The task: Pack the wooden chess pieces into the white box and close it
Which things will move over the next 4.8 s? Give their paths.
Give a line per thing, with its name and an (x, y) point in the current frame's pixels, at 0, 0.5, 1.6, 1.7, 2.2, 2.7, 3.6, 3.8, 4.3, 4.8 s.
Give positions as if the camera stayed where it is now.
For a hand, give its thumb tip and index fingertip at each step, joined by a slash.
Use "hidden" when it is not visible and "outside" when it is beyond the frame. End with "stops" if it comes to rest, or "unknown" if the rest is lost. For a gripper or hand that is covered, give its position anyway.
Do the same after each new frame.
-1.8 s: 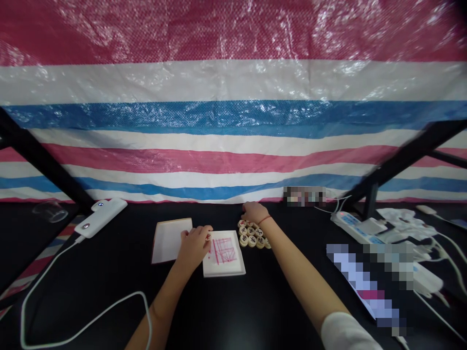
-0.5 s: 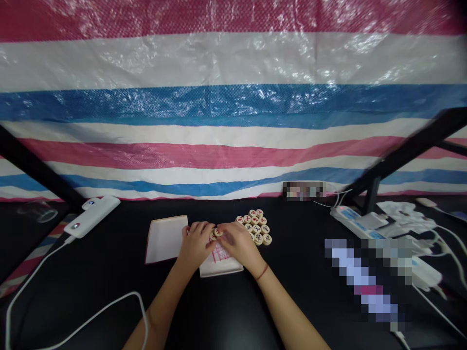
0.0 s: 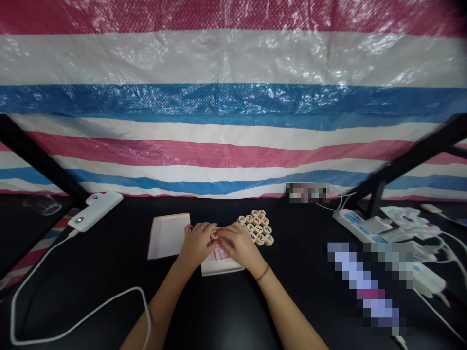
round wooden chess piece: hidden hidden (231, 229) (231, 228) (234, 229) (221, 234) stops
round wooden chess piece: hidden hidden hidden hidden hidden (263, 214) (259, 209) (258, 208) (234, 227) (242, 224)
left hand: (214, 237)/(217, 227) (211, 237)/(217, 231) (221, 237)/(228, 228) (219, 237)/(226, 230) (219, 238)/(221, 239) (216, 239)/(220, 226) (221, 240)/(222, 231) (221, 239)/(224, 231) (226, 238)/(229, 222) (229, 241)/(230, 243)
right hand: (221, 239)/(214, 238) (232, 226)/(227, 223) (222, 236)/(222, 226) (226, 233)/(225, 222) (233, 231)/(228, 225) (222, 239)/(219, 235) (256, 210)/(256, 202) (259, 212)/(255, 207) (228, 232)/(228, 226) (241, 223)/(241, 220)

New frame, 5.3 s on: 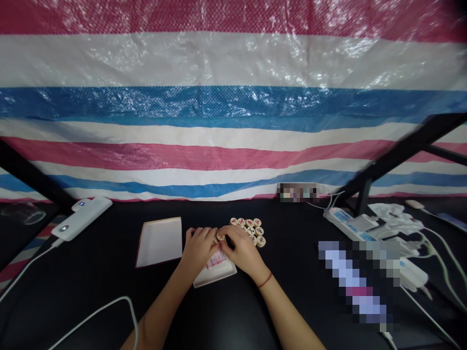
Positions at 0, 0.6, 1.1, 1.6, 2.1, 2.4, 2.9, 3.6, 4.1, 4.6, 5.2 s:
round wooden chess piece: hidden hidden hidden hidden hidden (233, 222) (230, 222) (206, 237) (210, 239) (196, 250) (195, 248)
left hand: (217, 242)/(219, 232) (217, 237)/(216, 231) (214, 241)/(218, 236) (213, 239)/(214, 231) (211, 242)/(214, 229) (211, 241)/(214, 230) (207, 234)/(208, 219) (198, 247)/(203, 239) (193, 255)/(195, 257) (184, 243)/(189, 242) (185, 243)/(189, 244)
right hand: (223, 240)/(218, 238) (225, 237)/(221, 239) (226, 235)/(223, 236) (219, 239)/(216, 238) (222, 239)/(218, 238) (220, 239)/(219, 237) (229, 221)/(231, 221) (204, 241)/(206, 235) (207, 243)/(207, 239) (198, 255)/(194, 250) (222, 231)/(220, 227)

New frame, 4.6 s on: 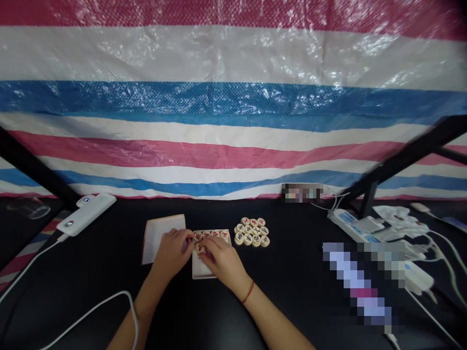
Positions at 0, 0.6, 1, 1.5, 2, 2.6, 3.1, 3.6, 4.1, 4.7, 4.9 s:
round wooden chess piece: (245, 222) (245, 222) (244, 220) (225, 230) (223, 237) (219, 241) (218, 241) (209, 246) stops
left hand: (188, 241)/(193, 240) (190, 241)/(194, 242) (189, 239)/(194, 239) (205, 244)/(207, 229) (207, 248)/(211, 244) (207, 250)/(208, 252) (206, 248)/(207, 250) (199, 250)/(201, 244) (200, 249)/(202, 247) (203, 247)/(201, 244) (203, 247)/(202, 244)
right hand: (203, 253)/(198, 248) (227, 230)/(224, 226) (241, 220)/(242, 216) (223, 230)/(222, 222) (219, 239)/(221, 235) (219, 245)/(216, 241) (219, 246)/(215, 239) (214, 250)/(210, 251) (213, 250)/(211, 248) (253, 220)/(252, 219) (234, 218)/(237, 213)

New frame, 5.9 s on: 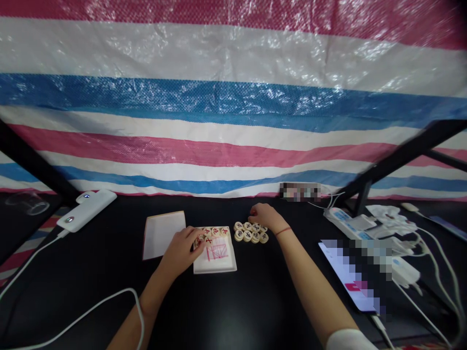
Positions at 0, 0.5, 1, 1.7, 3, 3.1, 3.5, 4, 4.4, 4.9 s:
round wooden chess piece: hidden hidden (244, 214) (229, 230) (220, 241) stops
round wooden chess piece: hidden hidden hidden hidden (263, 219) (263, 219) (263, 219) (261, 216) (254, 217) (241, 228)
left hand: (203, 242)/(205, 237) (203, 241)/(206, 238) (203, 240)/(205, 238) (222, 235)/(227, 224) (213, 246)/(217, 226) (214, 246)/(217, 227) (214, 246)/(218, 228) (220, 243)/(225, 228) (227, 243)/(229, 227) (227, 242)/(228, 242)
right hand: (251, 219)/(250, 216) (250, 218)/(250, 213) (244, 213)/(245, 210) (223, 232)/(220, 230) (223, 246)/(221, 245) (223, 245)/(221, 245) (227, 241)/(226, 242) (258, 218)/(257, 214) (250, 218)/(250, 214) (241, 227)/(243, 225)

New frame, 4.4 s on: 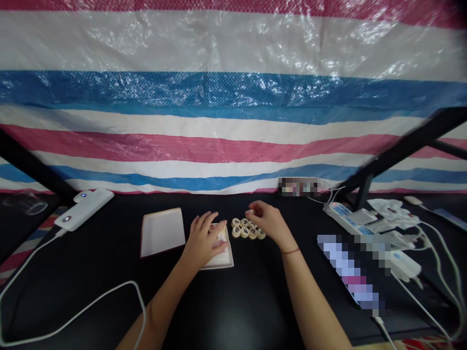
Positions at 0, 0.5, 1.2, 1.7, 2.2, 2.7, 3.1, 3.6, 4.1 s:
round wooden chess piece: (251, 213) (237, 224) (225, 235) stops
round wooden chess piece: hidden hidden (236, 222) (236, 222) (236, 222) (234, 223) (221, 224) (216, 229) (203, 249)
left hand: (224, 239)/(225, 224) (223, 238)/(225, 238) (221, 243)/(220, 237) (215, 240)/(216, 231) (213, 239)/(216, 229) (213, 240)/(215, 230) (218, 238)/(218, 220) (197, 253)/(198, 252) (190, 244)/(195, 243)
right hand: (247, 214)/(247, 210) (236, 223)/(239, 221) (228, 239)/(223, 234) (227, 242)/(223, 242) (227, 237)/(224, 233) (232, 224)/(232, 220) (218, 227)/(217, 213) (214, 232)/(215, 224) (206, 254)/(195, 248)

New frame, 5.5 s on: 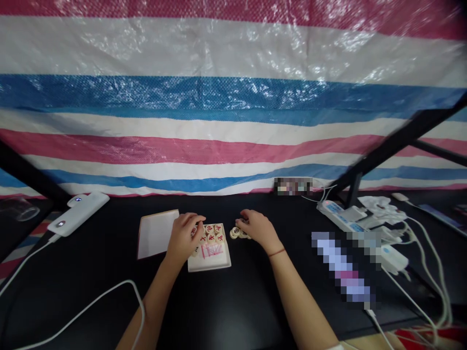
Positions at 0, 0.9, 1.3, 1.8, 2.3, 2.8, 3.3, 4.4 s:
round wooden chess piece: (239, 223) (217, 231) (222, 230) (207, 249) (205, 249) stops
round wooden chess piece: hidden (206, 240) (205, 252) hidden hidden hidden hidden hidden
left hand: (200, 222)/(205, 221) (207, 242)/(214, 235) (207, 257)/(209, 255) (198, 253)/(205, 238) (198, 253)/(206, 228) (198, 255)/(207, 229) (204, 259)/(207, 228) (208, 247)/(206, 224)
right hand: (240, 220)/(242, 217) (213, 233)/(215, 226) (219, 234)/(220, 229) (209, 253)/(202, 245) (210, 252)/(208, 253) (234, 222)/(234, 221) (232, 232)/(233, 232) (246, 221)/(245, 214)

